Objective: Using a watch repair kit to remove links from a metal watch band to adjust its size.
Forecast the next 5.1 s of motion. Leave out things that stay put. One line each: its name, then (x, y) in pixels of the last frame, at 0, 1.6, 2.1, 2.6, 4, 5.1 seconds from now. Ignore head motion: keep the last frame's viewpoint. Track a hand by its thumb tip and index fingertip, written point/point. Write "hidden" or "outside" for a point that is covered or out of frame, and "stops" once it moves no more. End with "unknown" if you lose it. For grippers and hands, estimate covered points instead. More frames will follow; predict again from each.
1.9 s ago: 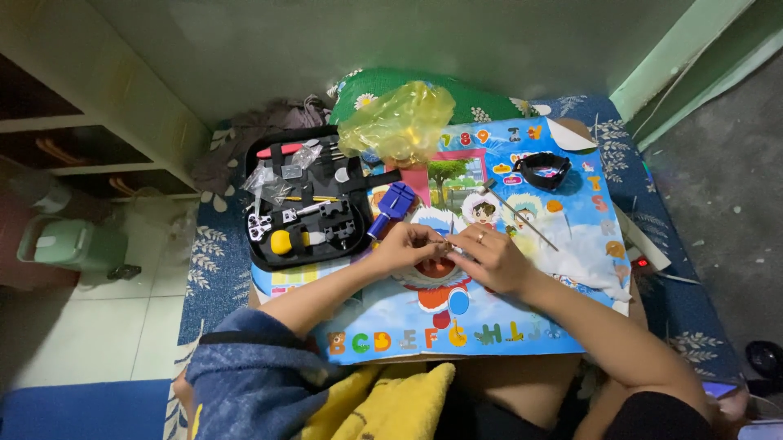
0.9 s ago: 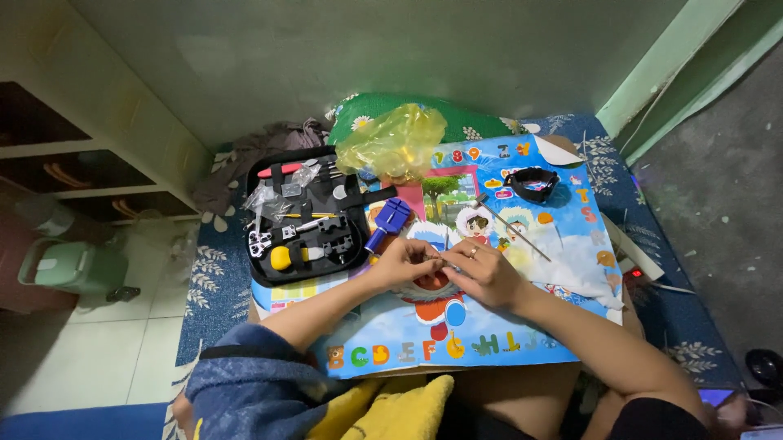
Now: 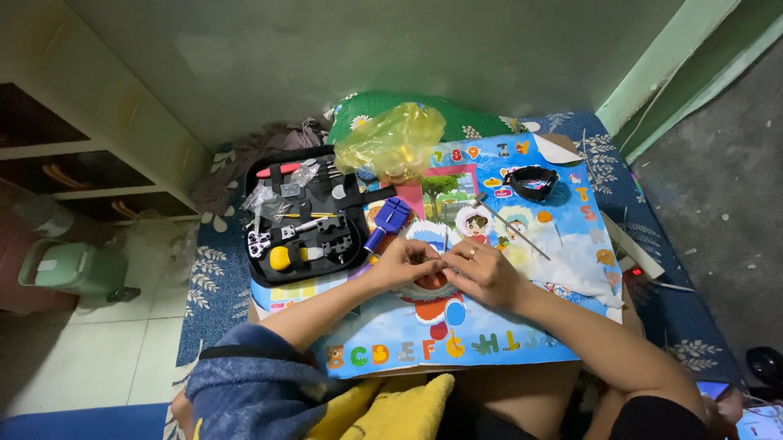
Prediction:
small metal hammer: (513, 230) (513, 230) (513, 230) (513, 230) (507, 235) (477, 280)

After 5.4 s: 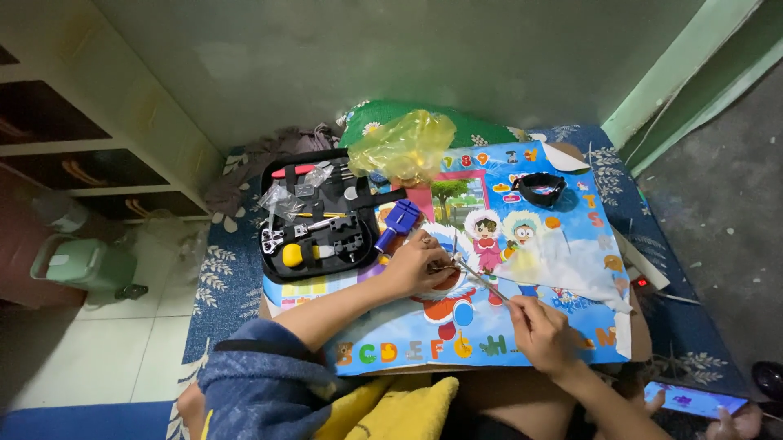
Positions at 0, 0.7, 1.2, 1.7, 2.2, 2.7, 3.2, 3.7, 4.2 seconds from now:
small metal hammer: (488, 285) (489, 288) (510, 283) (669, 176) (622, 171) (601, 183) (503, 250) (539, 229) (539, 227)
left hand: (450, 272)/(449, 263) (453, 273)/(447, 263) (450, 273)/(447, 264) (449, 268)/(447, 262) (444, 277)/(450, 268) (451, 263)/(451, 260) (450, 263)/(448, 260) (448, 259)/(445, 256) (443, 253)/(438, 254)
right hand: (510, 307)/(509, 304) (511, 310)/(510, 305) (516, 307)/(512, 298) (658, 204)/(666, 207) (626, 194)/(620, 210) (610, 209)/(605, 243) (519, 266)/(513, 265) (554, 245)/(556, 249) (549, 238)/(554, 246)

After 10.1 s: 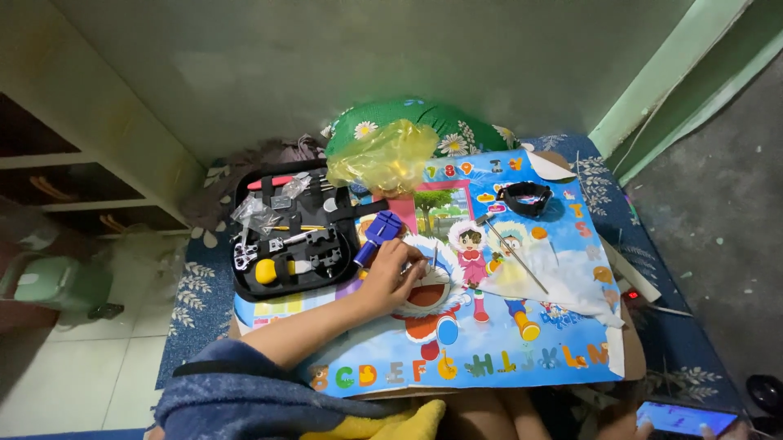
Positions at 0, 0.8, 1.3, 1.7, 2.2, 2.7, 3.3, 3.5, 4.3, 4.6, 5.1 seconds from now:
metal watch band: (421, 265) (423, 264) (424, 265) (429, 268) (430, 270) (433, 266) (439, 277) stops
left hand: (422, 263)/(419, 264) (424, 265)/(422, 264) (425, 265)/(422, 264) (429, 264)/(428, 266) (433, 271)/(428, 268) (429, 271)/(429, 271) stops

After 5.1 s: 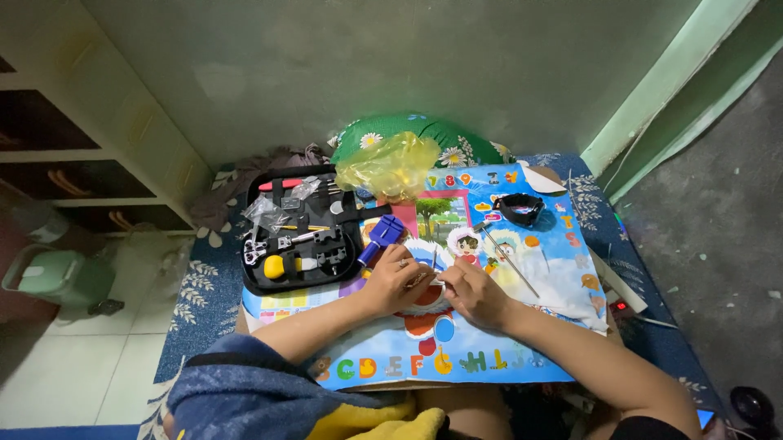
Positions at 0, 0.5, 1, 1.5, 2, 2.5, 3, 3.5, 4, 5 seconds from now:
metal watch band: (437, 279) (432, 277) (431, 278) (436, 274) (435, 273) (431, 270) (426, 271) (429, 272) (428, 255) (433, 271)
left hand: (430, 274)/(429, 274) (432, 275)/(427, 275) (437, 284)/(429, 277) (436, 279)/(429, 276) (433, 276)/(430, 273) (432, 272)/(429, 270) (429, 266)/(427, 260) (424, 271)/(428, 267) (404, 268)/(424, 240) (426, 271)/(423, 267)
right hand: (447, 285)/(440, 282) (437, 283)/(433, 274) (439, 285)/(435, 277) (441, 277)/(442, 276) (439, 275)/(438, 270) (439, 274)/(434, 268) (513, 155)/(486, 130) (432, 311)/(420, 307) (439, 262)/(438, 262) (440, 288)/(437, 277)

